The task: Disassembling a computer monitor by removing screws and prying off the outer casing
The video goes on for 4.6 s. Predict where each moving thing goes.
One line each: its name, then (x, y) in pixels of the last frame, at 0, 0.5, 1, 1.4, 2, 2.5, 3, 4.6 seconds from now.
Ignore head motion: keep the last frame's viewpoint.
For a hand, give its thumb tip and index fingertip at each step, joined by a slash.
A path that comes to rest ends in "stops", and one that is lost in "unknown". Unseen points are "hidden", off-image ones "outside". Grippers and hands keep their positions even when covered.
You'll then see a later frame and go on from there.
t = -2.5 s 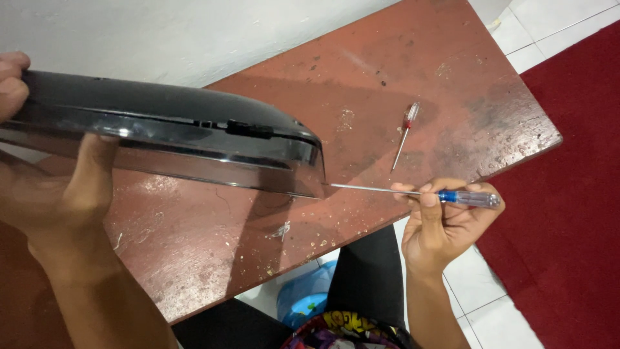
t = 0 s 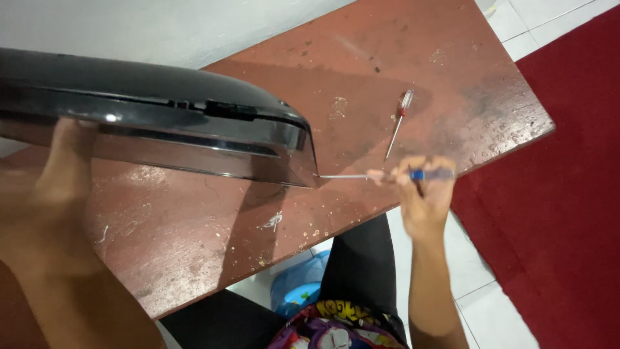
black monitor body with LCD panel: hidden (140, 100) (124, 113) (44, 123) (100, 141) (72, 166) (121, 139) (208, 119)
black Axioo front bezel: hidden (154, 137) (137, 154) (56, 156) (109, 169) (73, 190) (135, 168) (221, 151)
blue-handled screwdriver: (395, 175) (388, 175) (394, 209) (512, 179) (411, 189) (383, 215) (352, 176) hidden
right hand: (398, 175)/(425, 167) (385, 178)/(408, 166) (399, 210)/(424, 215) (533, 175)/(531, 178) (415, 187)/(430, 181) (313, 257)/(377, 110) (310, 166)/(341, 118) (434, 103)/(419, 95)

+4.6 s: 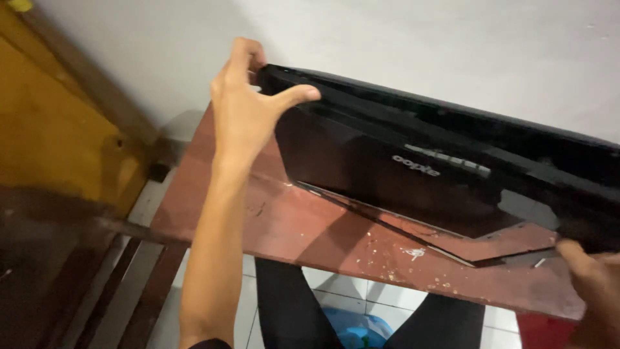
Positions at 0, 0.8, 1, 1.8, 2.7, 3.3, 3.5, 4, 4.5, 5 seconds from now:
black monitor body with LCD panel: (426, 160) (416, 159) (416, 158) (418, 158) (376, 190) (373, 209) (375, 215) (397, 223) (398, 222) (412, 223)
black Axioo front bezel: (417, 184) (411, 185) (410, 184) (407, 195) (401, 180) (391, 203) (393, 209) (417, 219) (423, 220) (427, 222)
blue-handled screwdriver: hidden hidden hidden hidden (528, 179) (511, 188) (512, 191) (560, 216) outside (618, 300)
left hand: (320, 91)/(265, 69) (306, 86)/(252, 76) (307, 86)/(253, 77) (228, 113)/(260, 93) (283, 123)/(296, 133) (307, 128)/(299, 142) (308, 139)/(296, 146) (336, 169)/(319, 151) (349, 179)/(332, 152) (348, 203)/(331, 173)
right hand: (582, 258)/(569, 243) (548, 255)/(551, 243) (560, 251)/(552, 237) (566, 251)/(595, 219) (525, 154)/(523, 142) (496, 170)/(497, 159) (491, 172)/(497, 165) (531, 209)/(552, 212) outside (615, 272)/outside

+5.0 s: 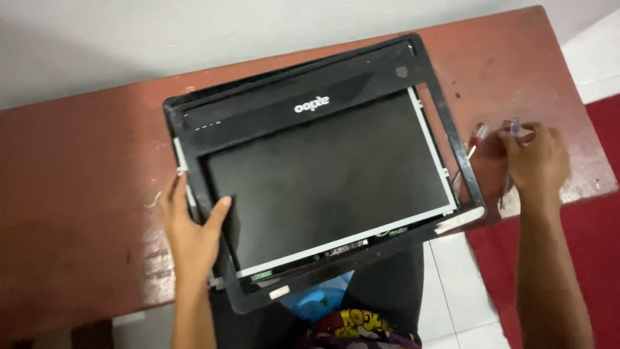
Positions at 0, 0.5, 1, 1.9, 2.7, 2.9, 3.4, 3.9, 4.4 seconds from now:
black Axioo front bezel: (323, 174) (311, 187) (42, 259) (38, 222) (11, 229) (27, 220) (2, 228) (14, 227) (14, 226)
left hand: (225, 200)/(184, 174) (201, 229)/(165, 201) outside (60, 331)/(42, 343) (41, 341)/outside (56, 330)/(41, 338) (33, 340)/outside (46, 337)/(37, 344) (67, 334)/(63, 339)
right hand: (503, 133)/(522, 129) (469, 171)/(461, 150) (208, 94)/(177, 70) (105, 87)/(82, 77) (97, 90)/(66, 85) (105, 84)/(74, 79) (97, 88)/(59, 87) (101, 88)/(67, 84) (120, 88)/(71, 81)

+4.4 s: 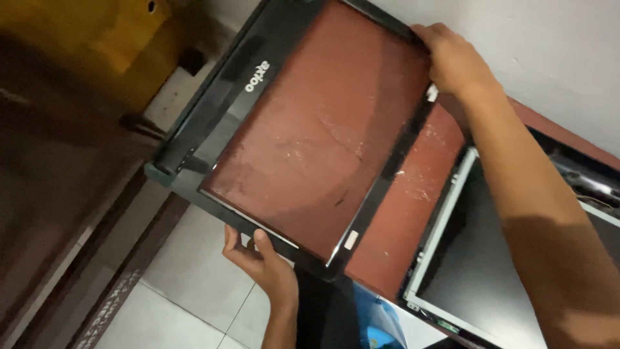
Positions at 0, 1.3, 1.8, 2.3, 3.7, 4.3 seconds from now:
black Axioo front bezel: (298, 118) (309, 251) stops
small red-handled screwdriver: outside outside outside outside (482, 342) (465, 325)
left hand: (256, 236)/(236, 231) outside outside outside (431, 326)/(399, 293) (431, 324)/(399, 293)
right hand: (441, 62)/(410, 25) outside outside outside (478, 343)/(536, 336) (467, 327)/(506, 317)

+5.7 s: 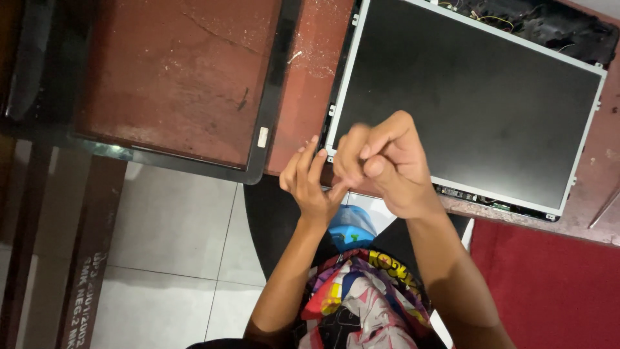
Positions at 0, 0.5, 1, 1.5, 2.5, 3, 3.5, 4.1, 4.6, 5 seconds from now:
left hand: (354, 180)/(324, 152) (358, 177)/(323, 151) (356, 175)/(324, 152) (353, 178)/(322, 151) (350, 177)/(321, 152) (354, 175)/(321, 153) (354, 176)/(321, 152) (354, 179)/(318, 153) (353, 177)/(319, 152) (332, 169)/(318, 157)
right hand: (372, 162)/(371, 152) (389, 146)/(383, 134) (384, 155)/(378, 142) (387, 157)/(379, 150) (391, 165)/(384, 156) (383, 169)/(382, 156) (396, 176)/(382, 157) (394, 161)/(386, 150) (381, 161)/(375, 152) (397, 160)/(364, 153)

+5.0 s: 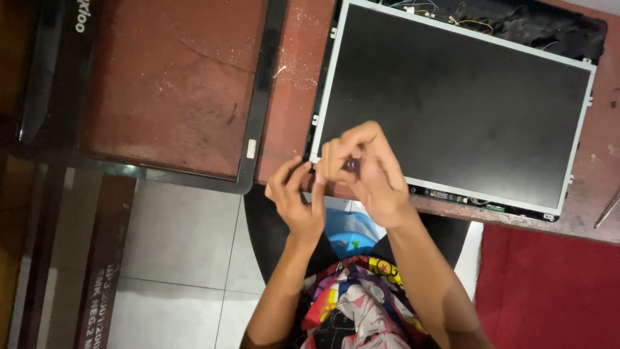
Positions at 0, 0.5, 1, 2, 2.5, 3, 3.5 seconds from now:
small red-handled screwdriver: (350, 165) (339, 181) (342, 179) (355, 171) (356, 179) (577, 261) (587, 213)
left hand: (324, 176)/(309, 165) (322, 175)/(315, 171) (319, 176)/(311, 172) (323, 169)/(313, 169) (319, 172)/(312, 171) (399, 190)/(395, 185) outside
right hand: (369, 165)/(340, 159) (352, 193)/(329, 173) (360, 186)/(330, 169) (373, 162)/(337, 185) (371, 169)/(328, 191) outside outside

